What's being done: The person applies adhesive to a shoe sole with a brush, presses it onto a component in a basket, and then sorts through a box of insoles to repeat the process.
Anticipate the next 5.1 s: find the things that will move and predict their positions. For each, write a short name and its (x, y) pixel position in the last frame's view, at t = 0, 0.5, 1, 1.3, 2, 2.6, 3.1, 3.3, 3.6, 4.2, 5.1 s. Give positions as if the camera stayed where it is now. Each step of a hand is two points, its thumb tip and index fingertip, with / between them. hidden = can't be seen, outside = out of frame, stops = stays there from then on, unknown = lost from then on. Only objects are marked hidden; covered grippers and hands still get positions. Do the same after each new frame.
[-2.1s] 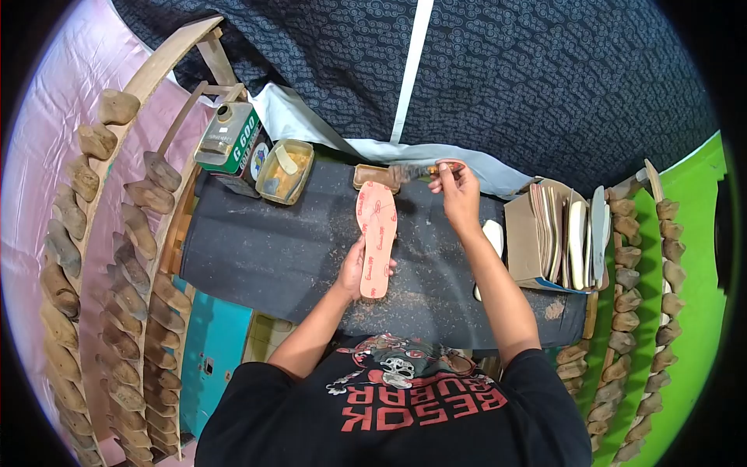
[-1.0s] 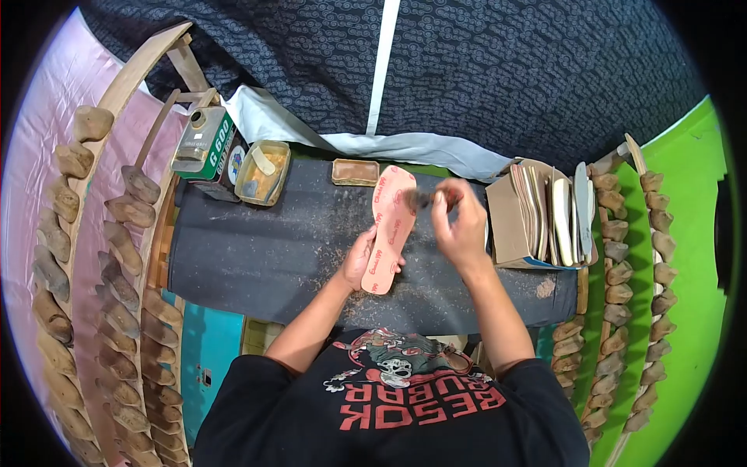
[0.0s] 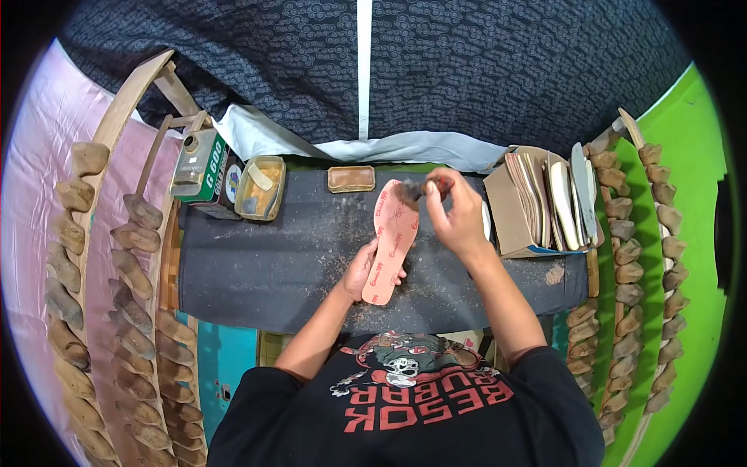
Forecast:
pink printed insole with grey back: (391, 241) (394, 239) (395, 240) (380, 239) (336, 239) (373, 210) (377, 213) (370, 209) (383, 216) (377, 215) (395, 220)
glue brush with red handle: (421, 189) (420, 179) (413, 174) (393, 186) (376, 168) (404, 219) (407, 217) (394, 248) (408, 213) (391, 246) (413, 208)
left hand: (373, 240)/(402, 246) (377, 236)/(397, 232) (377, 237)/(397, 231) (362, 236)/(386, 235) (319, 239)/(343, 225) (356, 211)/(384, 207) (360, 212)/(388, 208) (351, 207)/(379, 197) (363, 214)/(394, 209) (351, 211)/(386, 199) (364, 213)/(404, 211)
right hand: (431, 188)/(433, 179) (431, 174)/(432, 167) (421, 173)/(423, 164) (402, 178)/(401, 172) (380, 165)/(382, 161) (416, 219)/(417, 209) (414, 219)/(417, 207) (403, 244)/(404, 232) (415, 212)/(418, 201) (394, 237)/(396, 228) (422, 205)/(422, 197)

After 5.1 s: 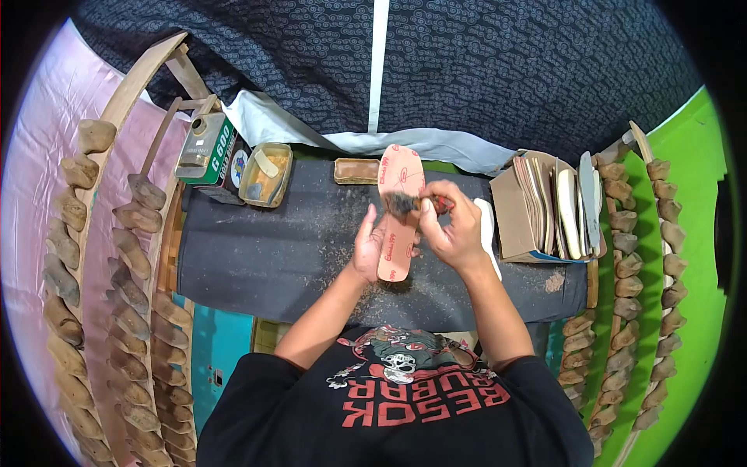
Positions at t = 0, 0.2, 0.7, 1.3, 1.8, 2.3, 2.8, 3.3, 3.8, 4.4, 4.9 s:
pink printed insole with grey back: (399, 215) (387, 206) (382, 199) (350, 223) (335, 215) (356, 187) (366, 180) (372, 184) (374, 185) (375, 186) (385, 191)
glue brush with red handle: (418, 203) (411, 240) (402, 244) (388, 163) (380, 164) (398, 189) (394, 230) (395, 240) (398, 218) (399, 221) (398, 195)
left hand: (368, 206)/(409, 207) (360, 199)/(400, 194) (356, 194)/(397, 187) (336, 223)/(357, 209) (322, 219)/(340, 202) (339, 189)/(363, 179) (348, 182)/(375, 168) (352, 183)/(380, 171) (355, 183)/(385, 173) (357, 183)/(385, 173) (365, 193)/(392, 191)
right hand: (427, 201)/(428, 193) (419, 229)/(420, 224) (408, 242)/(410, 234) (395, 161)/(399, 155) (383, 164)/(391, 158) (414, 186)/(415, 178) (407, 225)/(408, 215) (403, 246)/(397, 233) (407, 227)/(405, 214) (406, 227)/(404, 218) (408, 199)/(405, 189)

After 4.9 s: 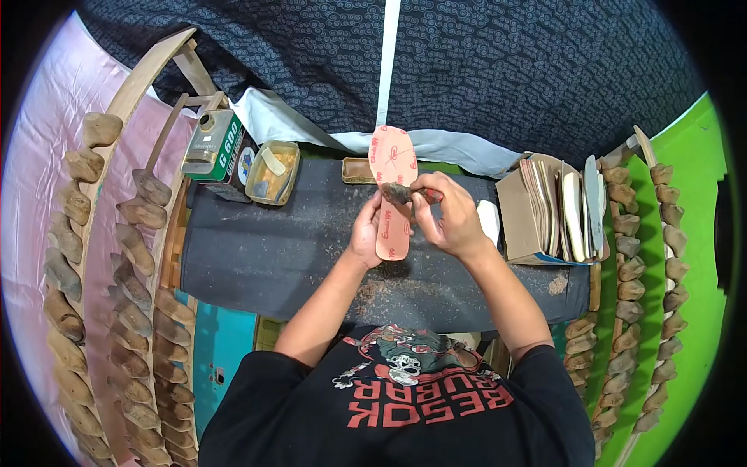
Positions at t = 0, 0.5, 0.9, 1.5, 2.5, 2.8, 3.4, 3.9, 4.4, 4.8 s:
glue brush with red handle: (411, 194) (409, 211) (398, 247) (402, 251) (423, 214) (425, 242) (421, 236) (422, 237) (423, 228) (417, 209)
right hand: (421, 198)/(417, 188) (418, 209)/(417, 200) (404, 251)/(403, 239) (410, 252)/(410, 241) (434, 217)/(436, 209) (434, 239)/(436, 233) (428, 231)/(432, 225) (430, 237)/(432, 231) (432, 232)/(435, 225) (428, 208)/(429, 198)

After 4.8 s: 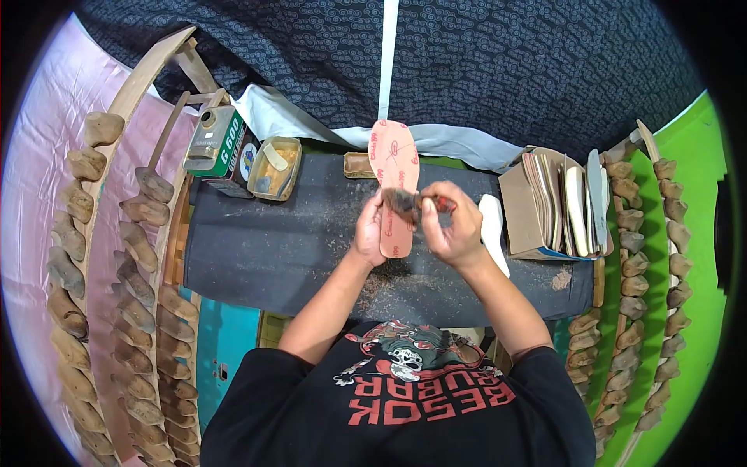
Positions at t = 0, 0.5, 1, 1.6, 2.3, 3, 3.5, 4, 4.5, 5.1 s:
pink printed insole with grey back: (397, 187) (340, 217) (330, 233) (398, 242) (408, 272) (346, 324) (301, 412) (297, 424) (307, 437) (297, 458)
glue brush with red handle: (417, 202) (405, 158) (380, 167) stops
left hand: (376, 189)/(405, 186) (325, 219)/(348, 208) (315, 238)/(339, 226) (379, 237)/(404, 243) (386, 268)/(413, 274) (297, 353)/(318, 339) (262, 428)/(275, 415) (283, 455)/(287, 443) outside/(304, 458) outside/(284, 461)
right hand: (428, 201)/(429, 191) (418, 154)/(418, 155) (398, 161)/(406, 162) (451, 249)/(435, 250) (454, 214)/(414, 216) (371, 273)/(348, 280) (304, 389)/(302, 401) (270, 394)/(287, 405) (282, 408)/(294, 414) (287, 459)/(294, 454)

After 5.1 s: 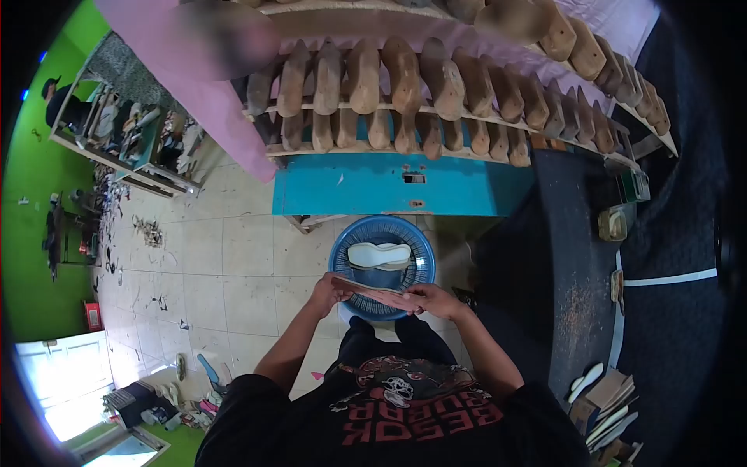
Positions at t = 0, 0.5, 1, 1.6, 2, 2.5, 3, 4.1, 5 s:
pink printed insole with grey back: (377, 295) (376, 280) (377, 253) stops
left hand: (334, 271)/(346, 275) (351, 261)/(350, 262) (361, 251)/(350, 241) (377, 274)/(369, 248) (380, 275)/(373, 247) (368, 285)/(364, 263) (358, 305)/(343, 291) (404, 311)/(408, 312) (530, 324)/(529, 329)
right hand: (406, 293)/(402, 295) (398, 292)/(394, 277) (402, 263)/(396, 248) (398, 270)/(398, 250) (397, 274)/(399, 252) (418, 281)/(415, 267) (452, 300)/(451, 285) (437, 401)/(447, 400) (549, 370)/(551, 364)

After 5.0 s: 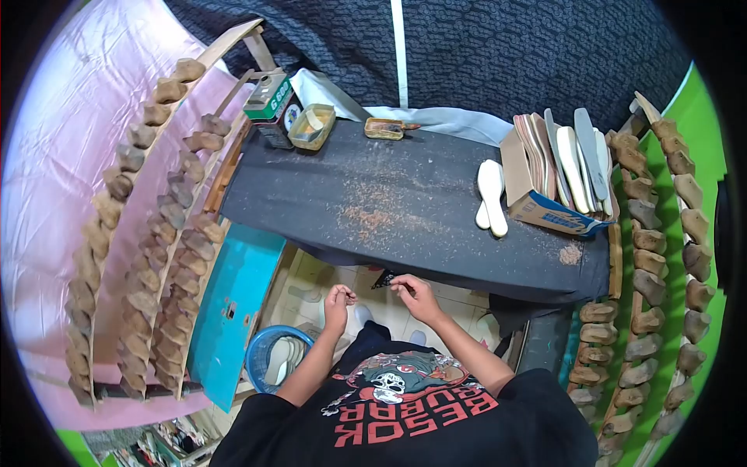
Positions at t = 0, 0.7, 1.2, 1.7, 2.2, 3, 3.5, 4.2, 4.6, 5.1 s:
stack of insoles with grey top piece: (539, 158) (539, 158) (539, 158) (538, 152) (539, 148) (536, 134) (520, 115) (486, 167) (486, 169) (496, 174)
left hand: (342, 289)/(348, 291) (411, 204)/(416, 208) (502, 164)/(505, 153) (520, 153)/(518, 138) (530, 135)/(523, 125) (533, 116)/(521, 101) (514, 80)/(525, 92) (479, 144)/(501, 163) (469, 145)/(495, 162) (486, 161)/(501, 167)
right hand: (399, 288)/(393, 282) (457, 220)/(456, 211) (543, 172)/(548, 160) (548, 155)/(553, 148) (544, 154)/(559, 141) (544, 144)/(555, 119) (531, 122)/(543, 105) (487, 167)/(497, 138) (484, 166)/(500, 150) (495, 174)/(504, 155)

